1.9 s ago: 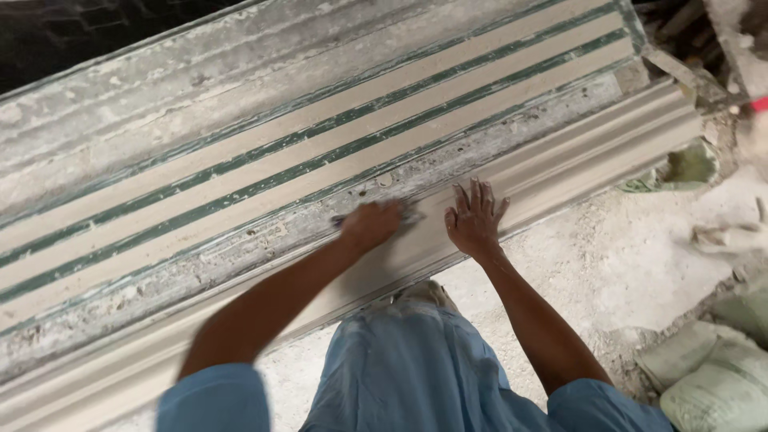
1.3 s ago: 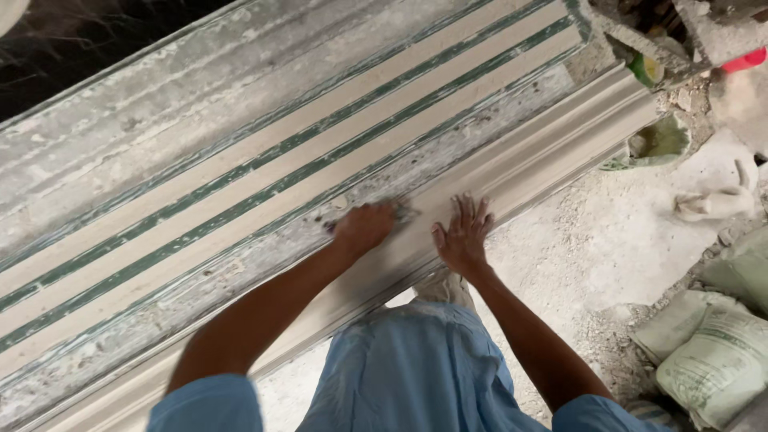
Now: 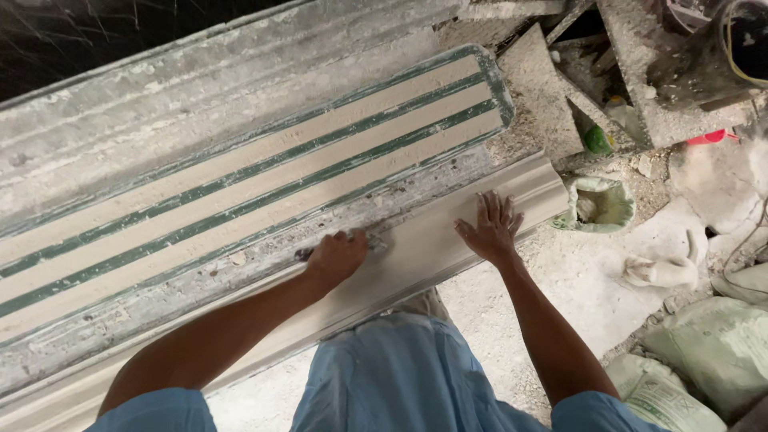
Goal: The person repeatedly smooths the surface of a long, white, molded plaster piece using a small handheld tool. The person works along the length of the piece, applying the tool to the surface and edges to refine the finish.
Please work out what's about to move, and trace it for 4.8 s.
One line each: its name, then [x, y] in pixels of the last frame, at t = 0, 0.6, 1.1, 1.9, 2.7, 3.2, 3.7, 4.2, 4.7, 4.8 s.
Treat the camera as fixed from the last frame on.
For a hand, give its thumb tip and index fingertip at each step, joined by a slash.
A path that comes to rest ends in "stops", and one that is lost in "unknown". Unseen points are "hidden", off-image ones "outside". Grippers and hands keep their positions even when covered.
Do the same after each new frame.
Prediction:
small metal scraper with dark handle: [355, 245] [386, 230] [461, 182] [506, 158] [433, 308] outside outside outside outside outside
left hand: [350, 252]/[354, 232] [385, 234]/[389, 214] [466, 189]/[463, 176] [513, 157]/[510, 146] [446, 320]/[431, 311] outside outside outside outside outside
right hand: [457, 222]/[481, 192] [461, 224]/[493, 192] [548, 169]/[561, 149] [555, 157]/[554, 146] [539, 185]/[541, 164] [349, 387]/[344, 380] outside outside outside outside

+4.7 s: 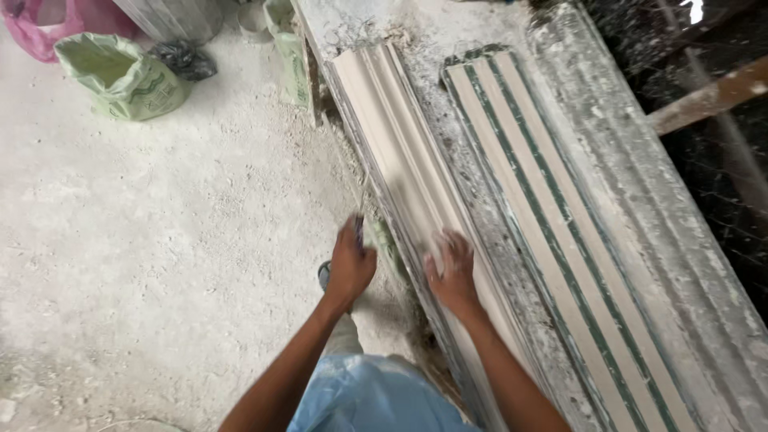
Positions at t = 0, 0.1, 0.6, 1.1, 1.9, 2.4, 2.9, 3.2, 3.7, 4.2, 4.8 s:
small metal scraper with dark handle: [358, 234] [365, 162] [374, 141] [364, 126] [355, 108] [383, 145] [394, 193] [364, 233] [331, 212] [367, 145] [374, 155]
left hand: [366, 246]/[352, 212] [371, 196]/[358, 158] [393, 181]/[374, 145] [364, 151]/[362, 122] [358, 128]/[350, 105] [366, 152]/[373, 141] [374, 178]/[390, 189] [355, 210]/[362, 226] [318, 197]/[341, 206] [344, 131]/[358, 140] [349, 145]/[365, 151]
right hand: [426, 256]/[433, 234] [418, 225]/[425, 203] [406, 202]/[415, 176] [406, 200]/[417, 177] [406, 199]/[418, 179] [412, 214]/[425, 190] [367, 253]/[385, 253] [312, 283]/[319, 291] [290, 283]/[292, 281] [364, 206]/[382, 219] [373, 208]/[396, 225]

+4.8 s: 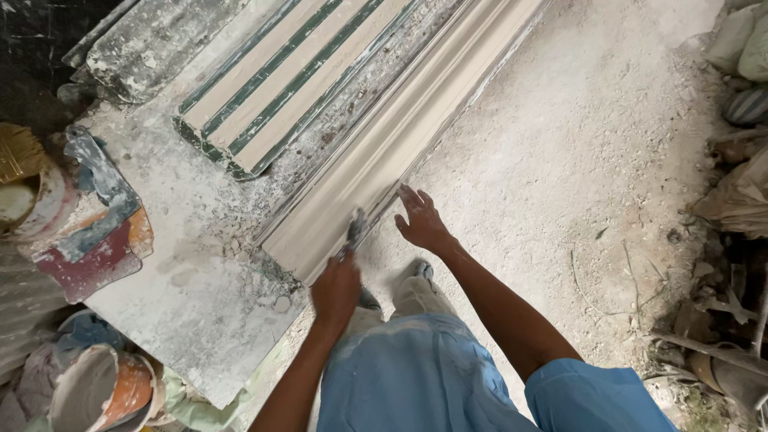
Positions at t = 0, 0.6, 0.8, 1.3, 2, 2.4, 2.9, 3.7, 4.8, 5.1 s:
small metal scraper with dark handle: [352, 239] [401, 209] [397, 212] [420, 196] [480, 136] [467, 142] [542, 53] [542, 55] [562, 36] [585, 17]
left hand: [358, 268]/[352, 250] [405, 237]/[402, 219] [405, 238]/[400, 226] [425, 220]/[421, 206] [482, 161]/[483, 146] [469, 169]/[466, 157] [543, 75]/[542, 65] [551, 76]/[543, 63] [563, 56]/[560, 48] [593, 38]/[585, 29]
right hand: [397, 213]/[400, 183] [457, 179]/[458, 151] [490, 149]/[491, 122] [504, 122]/[509, 94] [509, 120]/[512, 89] [543, 108]/[551, 82] [580, 31]/[587, 4] [593, 16]/outside [625, 19]/outside [650, 16]/[648, 2]

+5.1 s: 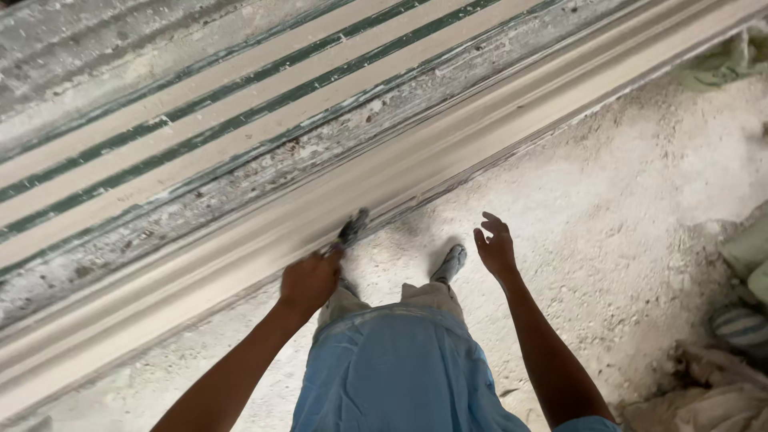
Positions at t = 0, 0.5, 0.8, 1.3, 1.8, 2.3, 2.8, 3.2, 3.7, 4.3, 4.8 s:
small metal scraper with dark handle: [343, 239] [331, 245] [369, 227] [366, 230] [391, 220] [390, 224] [396, 219] [433, 197] [478, 168] [470, 182] [491, 177]
left hand: [336, 268]/[341, 250] [329, 268]/[335, 255] [361, 259]/[366, 245] [359, 260]/[363, 247] [382, 248]/[388, 237] [384, 249]/[391, 235] [390, 244]/[397, 232] [426, 222]/[432, 213] [471, 192]/[478, 182] [473, 201]/[471, 193] [496, 195]/[498, 188]
right hand: [477, 230]/[484, 213] [495, 167]/[522, 135] [492, 169]/[519, 133] [493, 171]/[523, 137] [498, 171]/[528, 136] [497, 171]/[527, 136] [497, 170]/[527, 135] [500, 169]/[530, 135] [525, 164]/[545, 129] [592, 124]/[612, 94] [600, 123]/[616, 100]

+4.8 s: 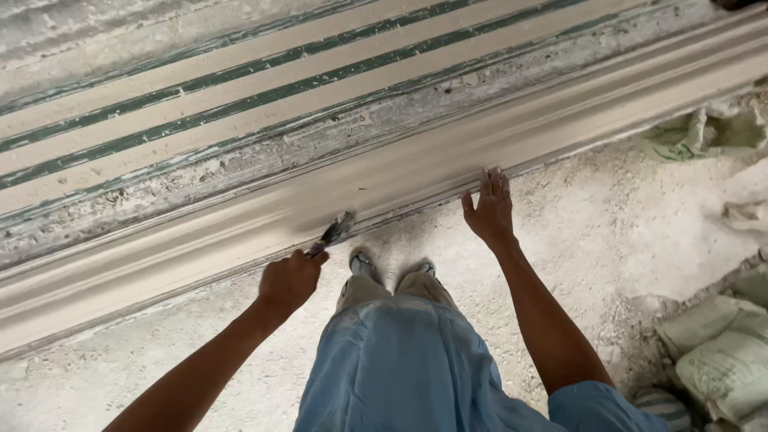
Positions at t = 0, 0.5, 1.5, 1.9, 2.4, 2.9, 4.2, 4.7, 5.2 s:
small metal scraper with dark handle: [325, 239] [337, 237] [427, 204] [498, 186] [558, 163] [521, 180] [649, 149] [742, 122] [754, 111]
left hand: [324, 259]/[334, 250] [324, 260]/[332, 252] [416, 224]/[423, 215] [490, 211]/[493, 203] [547, 184]/[540, 185] [511, 206]/[516, 195] [653, 167]/[642, 169] [740, 145]/[731, 147] [747, 137]/[742, 136]
right hand: [464, 193]/[485, 170] [475, 196]/[481, 175] [569, 168]/[587, 145] [575, 166]/[590, 144] [578, 173]/[583, 145] [597, 185]/[610, 165] [705, 154]/[718, 133] [721, 142]/[708, 137] [765, 106]/[727, 116]

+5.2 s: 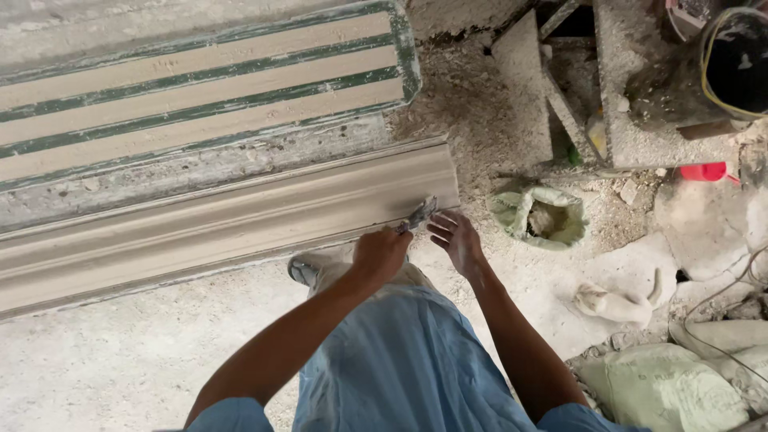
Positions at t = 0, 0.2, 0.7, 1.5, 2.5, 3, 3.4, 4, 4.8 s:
small metal scraper with dark handle: [413, 221] [402, 233] [443, 220] [239, 317] outside outside outside outside outside
left hand: [393, 249]/[396, 245] [403, 254]/[407, 247] [428, 245]/[429, 245] [251, 333]/[237, 321] outside outside outside outside outside
right hand: [459, 213]/[441, 212] [463, 214]/[442, 213] [487, 210]/[464, 205] [381, 205]/[381, 205] outside outside outside outside outside

